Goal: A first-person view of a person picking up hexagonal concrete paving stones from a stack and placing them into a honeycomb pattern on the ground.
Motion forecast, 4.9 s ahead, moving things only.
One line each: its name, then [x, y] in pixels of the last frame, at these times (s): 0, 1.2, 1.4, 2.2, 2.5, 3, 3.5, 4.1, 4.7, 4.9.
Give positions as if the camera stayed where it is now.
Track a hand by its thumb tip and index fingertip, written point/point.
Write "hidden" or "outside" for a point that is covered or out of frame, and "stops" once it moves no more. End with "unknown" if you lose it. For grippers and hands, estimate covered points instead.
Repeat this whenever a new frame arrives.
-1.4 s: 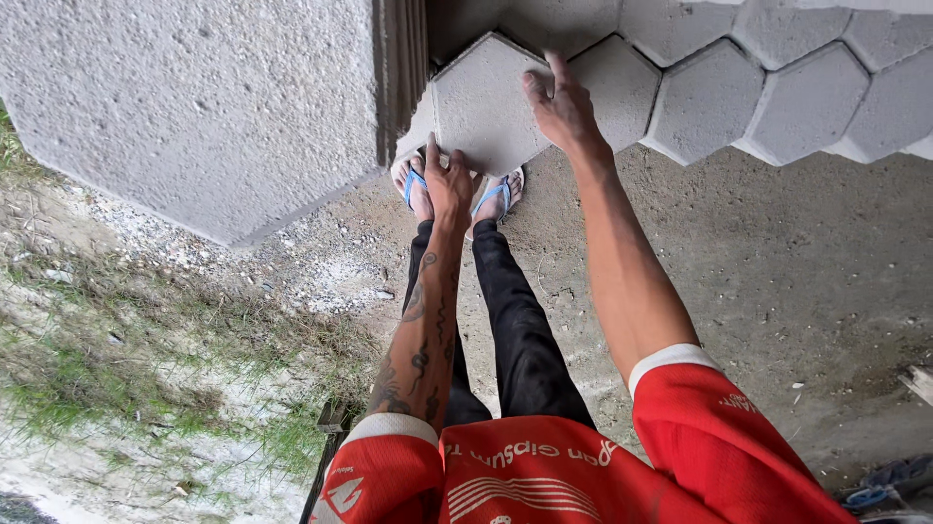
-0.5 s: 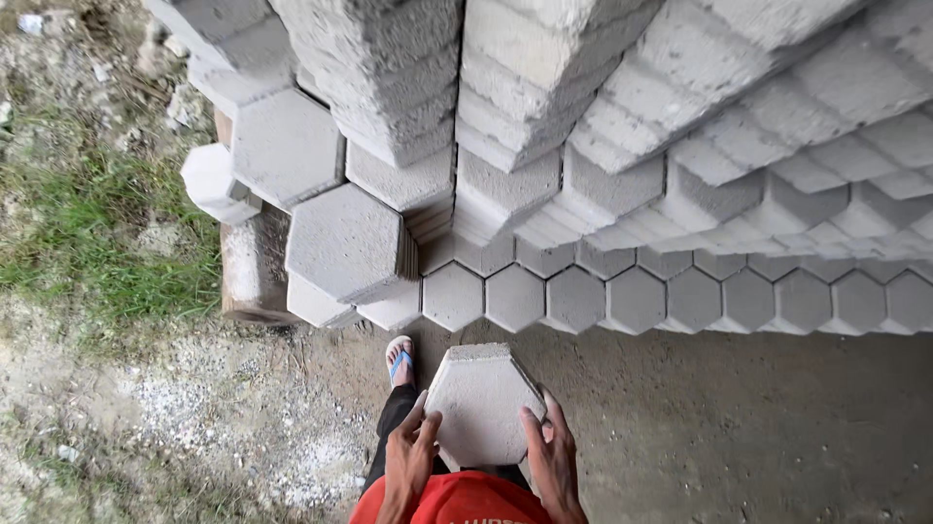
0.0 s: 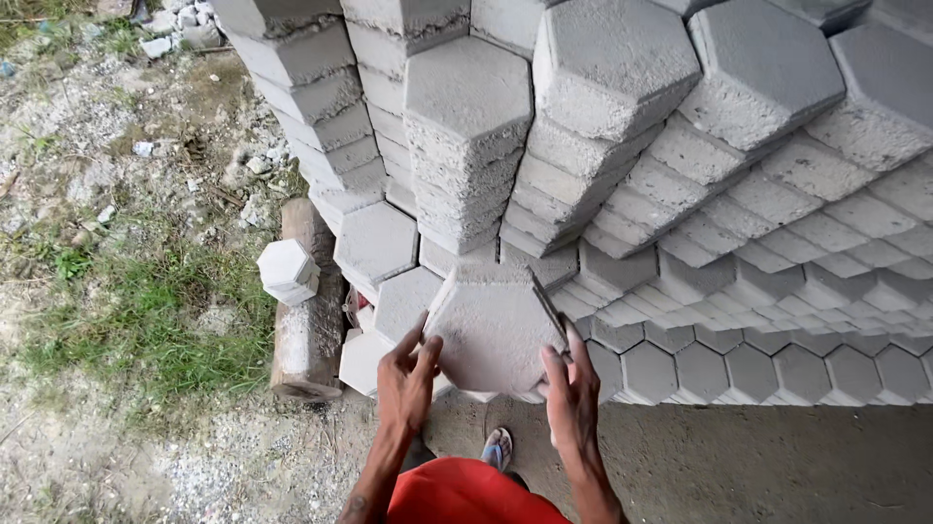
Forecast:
grey hexagonal concrete paver: [493, 332] [414, 69] [429, 63] [444, 30] [442, 42] hidden hidden hidden hidden hidden
left hand: [435, 338]/[424, 312] [374, 107]/[364, 69] [406, 133]/[369, 73] [413, 99]/[382, 39] [405, 102]/[385, 58] [375, 342]/[374, 325] [376, 428]/[369, 436] [340, 415]/[339, 406] [326, 319]/[331, 317] [354, 315]/[358, 310]
right hand: [550, 350]/[563, 319] [437, 102]/[521, 90] [423, 125]/[510, 98] [429, 95]/[506, 64] [443, 102]/[507, 69] [395, 355]/[422, 340] [409, 368]/[444, 343] [392, 348]/[411, 357] [396, 337]/[436, 333] [400, 333]/[439, 331]

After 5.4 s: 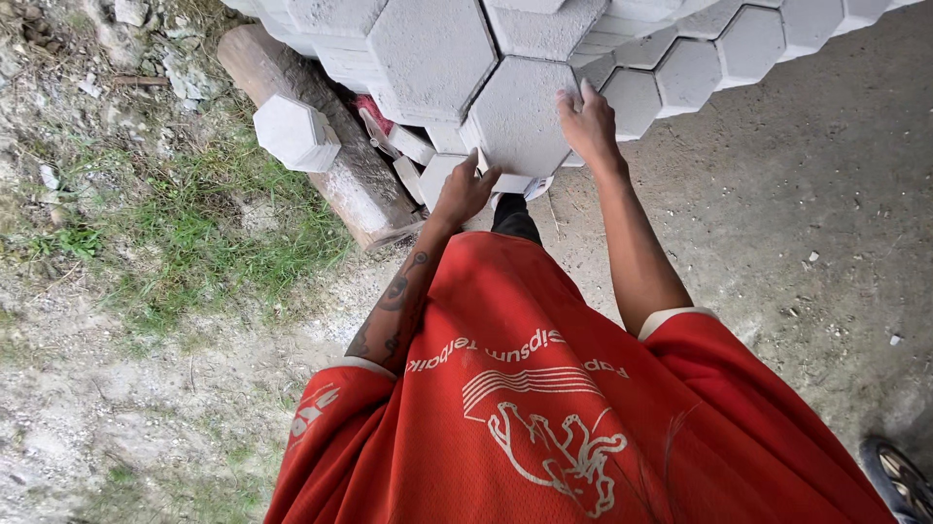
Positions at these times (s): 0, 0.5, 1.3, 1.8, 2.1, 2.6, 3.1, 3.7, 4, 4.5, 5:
grey hexagonal concrete paver: [526, 115] [521, 144] [503, 149] [437, 75] [427, 85] [432, 29] outside outside outside outside outside
left hand: [498, 169]/[477, 152] [484, 156]/[464, 139] [473, 146]/[445, 136] [393, 83]/[367, 71] [378, 108]/[366, 103] [387, 61]/[395, 82] [367, 3]/[372, 22] [370, 10]/[370, 36] [365, 8]/[373, 27] [331, 113]/[327, 96] [348, 96]/[344, 59]
right hand: [563, 90]/[587, 78] [562, 168]/[573, 169] [536, 144]/[566, 140] [471, 85]/[512, 67] [467, 107]/[500, 96] [476, 55]/[480, 69] [455, 7]/[458, 22] [447, 13]/[452, 31] [446, 22]/[466, 46] [381, 92]/[375, 35] [432, 78]/[430, 41]

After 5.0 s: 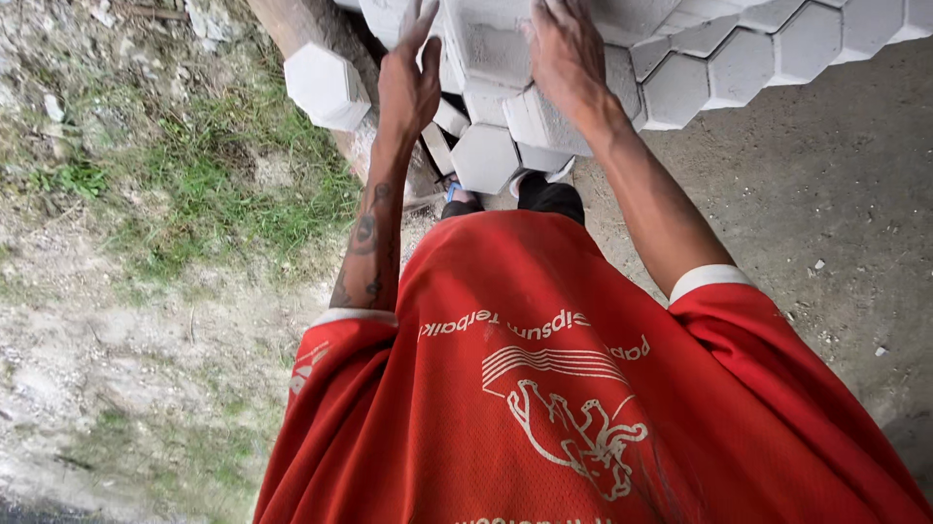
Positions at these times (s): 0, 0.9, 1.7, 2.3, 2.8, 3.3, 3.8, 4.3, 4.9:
left hand: [435, 40]/outside outside outside outside [485, 5]/outside stops
right hand: [525, 30]/outside [560, 34]/outside [565, 22]/outside [546, 33]/outside [547, 35]/outside [545, 35]/outside [542, 33]/outside [534, 11]/outside [563, 7]/outside

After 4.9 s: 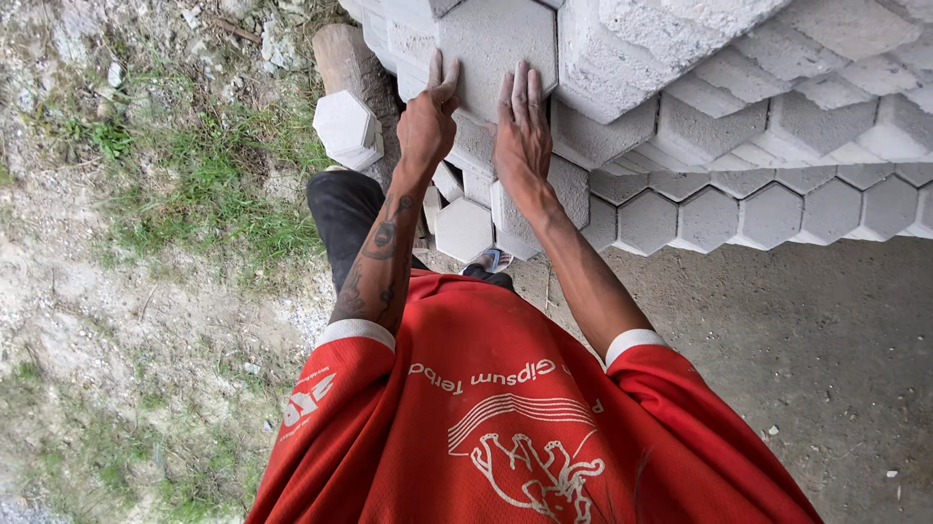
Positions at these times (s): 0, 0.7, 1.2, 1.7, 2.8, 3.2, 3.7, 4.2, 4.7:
left hand: [449, 101]/[460, 62] [447, 91]/[453, 52] [467, 71]/[425, 44] [469, 73]/[459, 37] [434, 119]/[410, 115] [424, 127]/[406, 119] [421, 116]/[418, 102] [407, 132]/[415, 137] [395, 138]/[405, 142]
right hand: [522, 123]/[508, 72] [465, 99]/[503, 48] [532, 135]/[557, 107] [463, 153]/[493, 103] [473, 112]/[494, 70] [471, 118]/[506, 62] [490, 50]/[535, 10] [452, 26]/outside [453, 110]/[472, 58]

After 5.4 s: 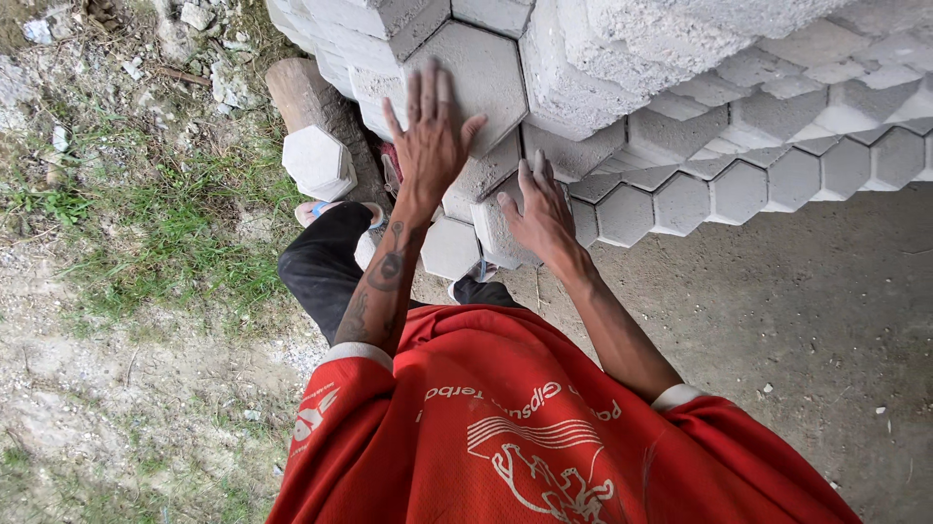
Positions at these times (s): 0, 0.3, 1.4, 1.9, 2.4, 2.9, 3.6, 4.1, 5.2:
grey hexagonal concrete paver: [525, 218] [525, 218] [526, 217] [521, 243] [514, 253] [471, 226] [462, 130] [466, 117] [467, 116]
left hand: [482, 118]/[438, 73] [476, 124]/[443, 77] [497, 261]/[484, 245] [482, 253]/[470, 238] [478, 251]/[470, 243] [417, 242]/[414, 217] [412, 114]/[395, 97] [418, 145]/[396, 110] [443, 168]/[400, 128]
right hand: [503, 197]/[525, 159] [506, 201]/[526, 165] [571, 210]/[565, 219] [560, 263]/[567, 261] [547, 244]/[560, 242] [537, 239]/[535, 226] [511, 134]/[540, 111] [466, 191]/[472, 144] [468, 181]/[529, 125]

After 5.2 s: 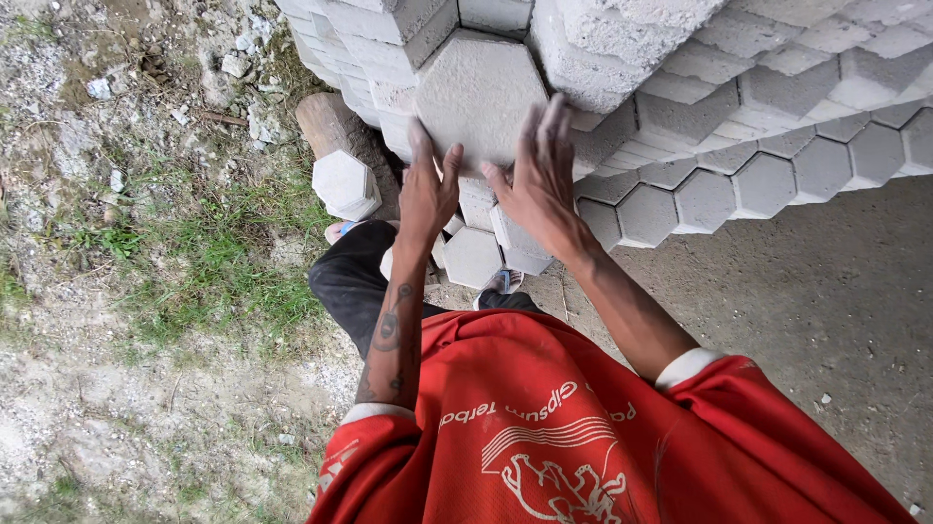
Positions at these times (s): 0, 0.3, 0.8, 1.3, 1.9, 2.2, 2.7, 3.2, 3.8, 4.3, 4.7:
grey hexagonal concrete paver: [480, 102] [480, 104] [481, 76] [479, 58] [486, 129] stops
grey hexagonal concrete paver: [531, 230] [531, 230] [531, 230] [531, 230] [531, 230] [534, 223] [527, 241] [523, 241] [511, 256] [488, 139] [479, 109]
left hand: [459, 150]/[418, 120] [449, 141]/[438, 132] [441, 106]/[441, 123] [444, 73]/[439, 81] [467, 225]/[455, 217] [493, 256]/[486, 254] [505, 244]/[490, 229] [500, 233]/[489, 225] [464, 272]/[456, 245] [407, 195]/[402, 145] [417, 118]/[400, 86]
right hand: [483, 163]/[538, 105] [526, 140]/[518, 161] [517, 116]/[512, 127] [513, 105]/[506, 111] [589, 213]/[596, 221] [575, 214]/[571, 221] [557, 255]/[557, 266] [569, 208]/[571, 223] [583, 263]/[574, 249] [592, 186]/[580, 152] [556, 126]/[557, 96]

